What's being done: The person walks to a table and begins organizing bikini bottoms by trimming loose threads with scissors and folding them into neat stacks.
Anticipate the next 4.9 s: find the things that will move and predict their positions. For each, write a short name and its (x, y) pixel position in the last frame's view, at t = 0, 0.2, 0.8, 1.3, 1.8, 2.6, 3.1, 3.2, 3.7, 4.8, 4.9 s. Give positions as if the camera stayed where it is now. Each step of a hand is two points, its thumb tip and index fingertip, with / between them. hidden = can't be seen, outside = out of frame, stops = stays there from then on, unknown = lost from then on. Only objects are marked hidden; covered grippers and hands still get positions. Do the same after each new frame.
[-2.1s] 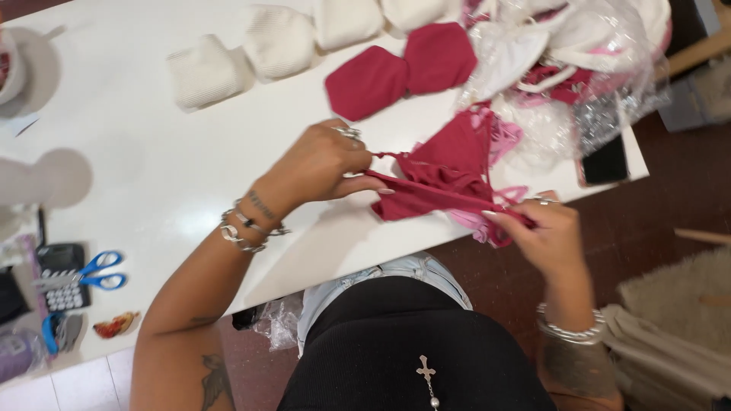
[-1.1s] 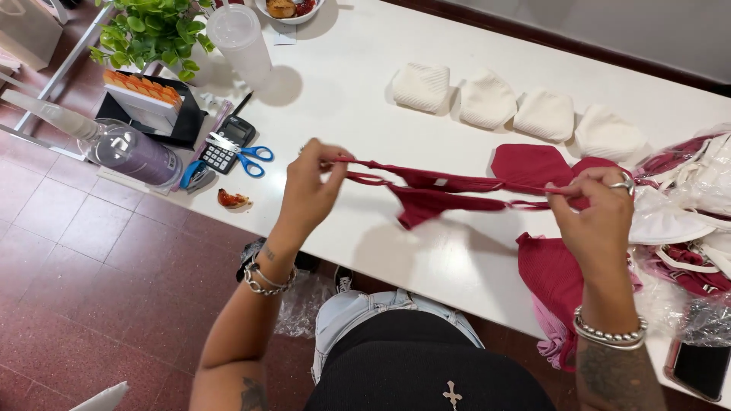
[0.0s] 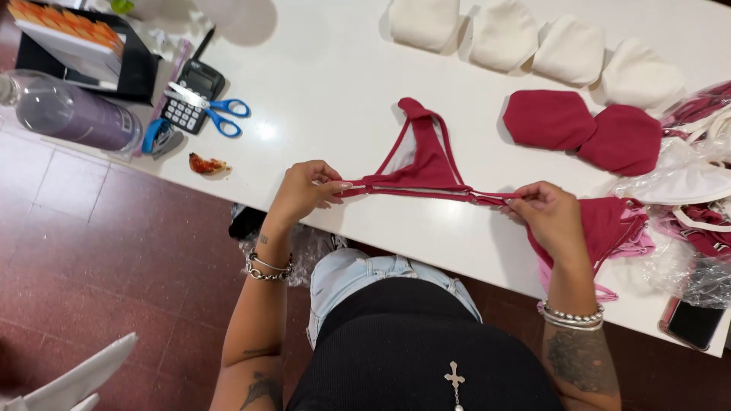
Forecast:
dark red bikini bottom: (423, 158) (423, 157) (418, 134) (425, 147) (410, 164) (470, 99) stops
dark red bikini bottom: (600, 228) (600, 228) (600, 228) (600, 228) (600, 228) (600, 228) (600, 228) (600, 228) (604, 247) (600, 223) (573, 216)
left hand: (346, 186)/(342, 180) (362, 200)/(359, 181) (436, 184)/(441, 167) (432, 180)/(431, 164) (384, 169)/(376, 163) (367, 154)/(350, 142) (374, 149)/(359, 135) (409, 147)/(397, 130) (582, 251)/(611, 252) (527, 212)/(490, 174) (507, 195)/(461, 181)
right hand: (510, 204)/(513, 197) (490, 195)/(494, 183) (422, 142)/(417, 149) (430, 118)/(428, 107) (408, 194)/(402, 165) (478, 83)/(474, 69) (583, 113)/(591, 94) (636, 174)/(641, 164) (571, 264)/(605, 270) (700, 259)/outside (645, 241)/(714, 221)

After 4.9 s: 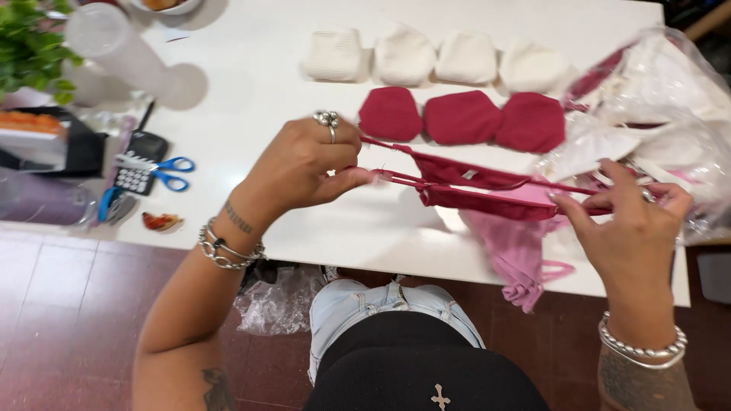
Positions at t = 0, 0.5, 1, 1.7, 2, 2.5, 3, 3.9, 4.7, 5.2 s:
dark red bikini bottom: (471, 188) (401, 187) (358, 190) (300, 150) (309, 175) (300, 183) (314, 180) (307, 197) (322, 119) (325, 117)
left hand: (379, 177)/(344, 175) (296, 170)/(289, 173) (262, 159)/(272, 152) (189, 147)/(204, 135) (237, 215)/(246, 209) (273, 216)/(272, 200) (329, 203)/(331, 193) (295, 209)/(283, 201) (260, 176)/(243, 167) (313, 167)/(300, 149)
right hand: (552, 200)/(599, 168) (498, 185)/(503, 181) (472, 183)/(477, 182) (450, 129)/(464, 119) (408, 183)/(412, 172) (344, 196)/(345, 184) (311, 167)/(310, 162) (318, 232)/(311, 204) (309, 104)/(313, 95) (373, 163)/(372, 160)

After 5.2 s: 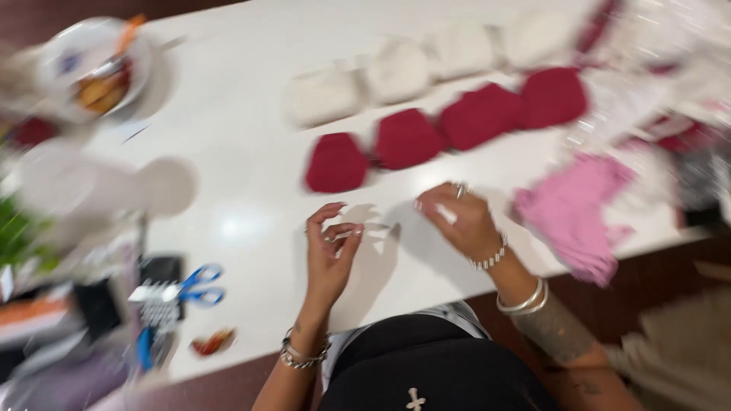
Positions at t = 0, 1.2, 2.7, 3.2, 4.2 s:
pink bikini bottom: (571, 211) (571, 211) (590, 229) (622, 219) (535, 204)
smartphone in pink case: (697, 200) (718, 195) (710, 204) stops
left hand: (359, 231)/(337, 215) (606, 214)/(593, 194) (659, 187)/(648, 180) (655, 156)/(649, 154) (594, 190)/(589, 185)
right hand: (421, 204)/(419, 202) (700, 209)/outside (600, 244)/(609, 233) (672, 245)/(678, 239) (718, 257)/outside

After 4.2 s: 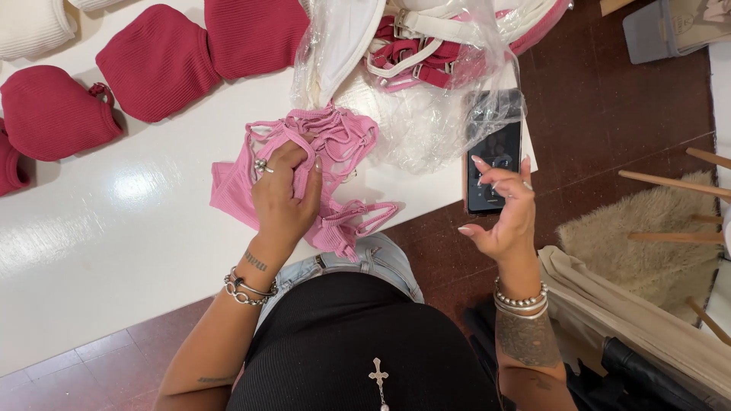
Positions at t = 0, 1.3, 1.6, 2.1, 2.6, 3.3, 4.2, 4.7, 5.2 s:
pink bikini bottom: (268, 183) (292, 221) (296, 265) (140, 304) (155, 275) (201, 261) (104, 266) (15, 320) (11, 348)
left hand: (316, 163)/(307, 158) (276, 198)/(263, 184) (272, 288)/(268, 278) (75, 327)/(68, 335) (139, 287)/(131, 292) (216, 294)/(207, 292) outside outside outside
right hand: (459, 237)/(497, 190) (490, 276)/(526, 251) (302, 276)/(326, 228) (388, 258)/(396, 247) (525, 171)/(530, 154) (466, 261)/(463, 264) (268, 273)/(261, 260) (159, 267)/(162, 262) (101, 254)/(108, 244)

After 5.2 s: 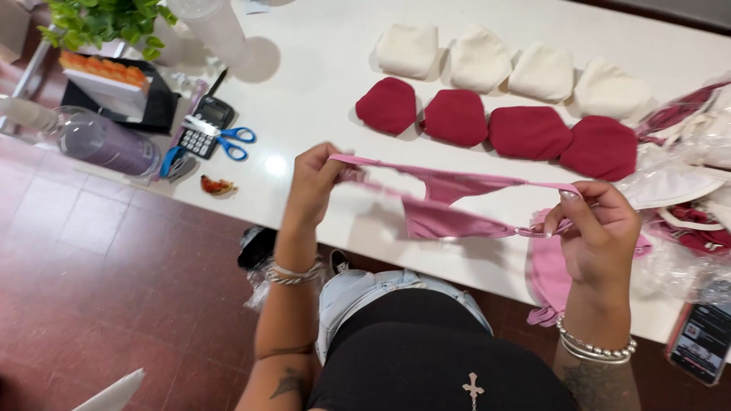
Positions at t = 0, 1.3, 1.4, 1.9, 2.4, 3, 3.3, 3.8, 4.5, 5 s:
pink bikini bottom: (448, 205) (432, 184) (429, 183) (433, 180) (432, 181) (430, 196) (416, 203) (402, 205) (378, 162) (378, 162)
pink bikini bottom: (551, 268) (551, 268) (551, 268) (551, 268) (551, 268) (551, 268) (551, 268) (551, 268) (551, 268) (583, 236)
left hand: (348, 158)/(338, 168) (354, 201)/(353, 197) (365, 203)/(363, 199) (429, 203)/(429, 191) (428, 203)/(430, 193) (420, 210)/(411, 189) (402, 205)/(394, 182) (389, 194)/(378, 176) (317, 180)/(314, 173) (540, 238)/(539, 235)
right hand: (568, 195)/(572, 193) (508, 229)/(509, 217) (498, 222)/(498, 210) (430, 196)/(433, 182) (439, 150)/(455, 134) (432, 168)/(439, 164) (414, 220)/(417, 208) (399, 219)/(413, 205) (420, 175)/(432, 161) (564, 276)/(588, 273)

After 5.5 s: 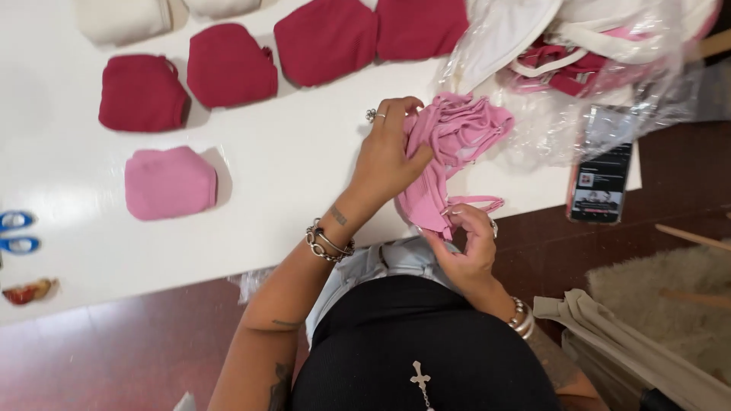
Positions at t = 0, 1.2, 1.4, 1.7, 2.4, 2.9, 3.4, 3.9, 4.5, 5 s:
pink bikini bottom: (425, 183) (373, 189) (335, 191) (288, 183) (260, 210) (243, 242) (260, 241) (273, 226) (259, 243) (277, 236)
left hand: (423, 147)/(418, 107) (229, 144)/(213, 161) (132, 145)/(123, 176) (69, 172)/(86, 190) (69, 238)/(91, 212) (227, 221)/(238, 173) (251, 213)/(248, 180) (263, 227)/(254, 188) (263, 223)/(254, 161) (292, 210)/(278, 153)
right hand: (422, 227)/(458, 211) (494, 189)/(499, 181) (523, 154)/(529, 151) (506, 140)/(501, 157) (426, 120)/(426, 120) (287, 216)/(279, 185) (297, 210)/(297, 186) (312, 172)/(302, 160) (305, 188)/(299, 167) (308, 187)/(308, 193)

